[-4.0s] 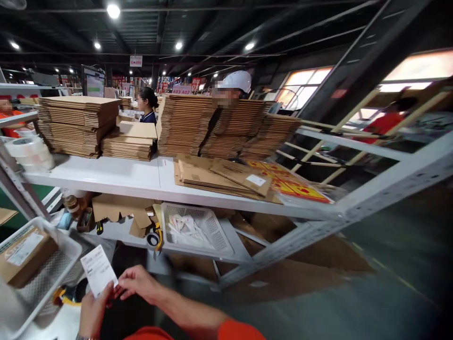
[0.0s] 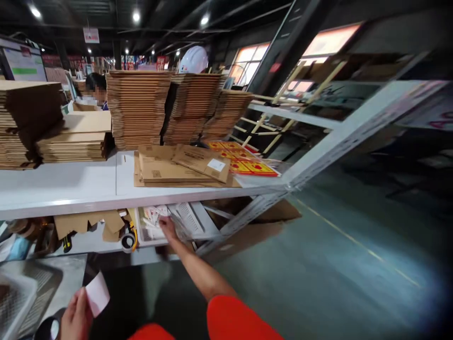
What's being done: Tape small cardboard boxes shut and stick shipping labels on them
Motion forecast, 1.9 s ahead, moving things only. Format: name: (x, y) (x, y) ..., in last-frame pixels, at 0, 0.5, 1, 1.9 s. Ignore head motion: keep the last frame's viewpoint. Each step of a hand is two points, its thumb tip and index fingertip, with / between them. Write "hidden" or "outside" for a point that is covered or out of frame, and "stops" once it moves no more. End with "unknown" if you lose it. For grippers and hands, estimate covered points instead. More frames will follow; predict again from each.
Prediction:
right hand: (151, 220)/(157, 225) outside outside outside

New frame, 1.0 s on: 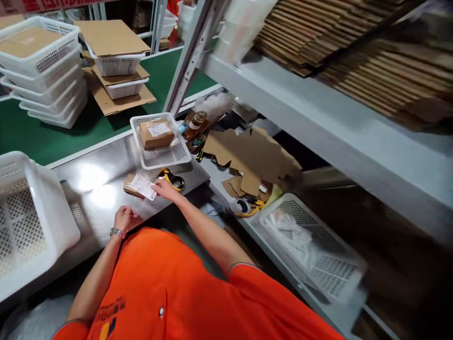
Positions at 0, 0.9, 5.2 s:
white shipping label: (144, 186) (140, 185) (173, 151)
small printed cardboard box: (136, 187) (140, 189) (171, 156)
left hand: (132, 207)/(133, 209) (140, 190)/(132, 179) unknown

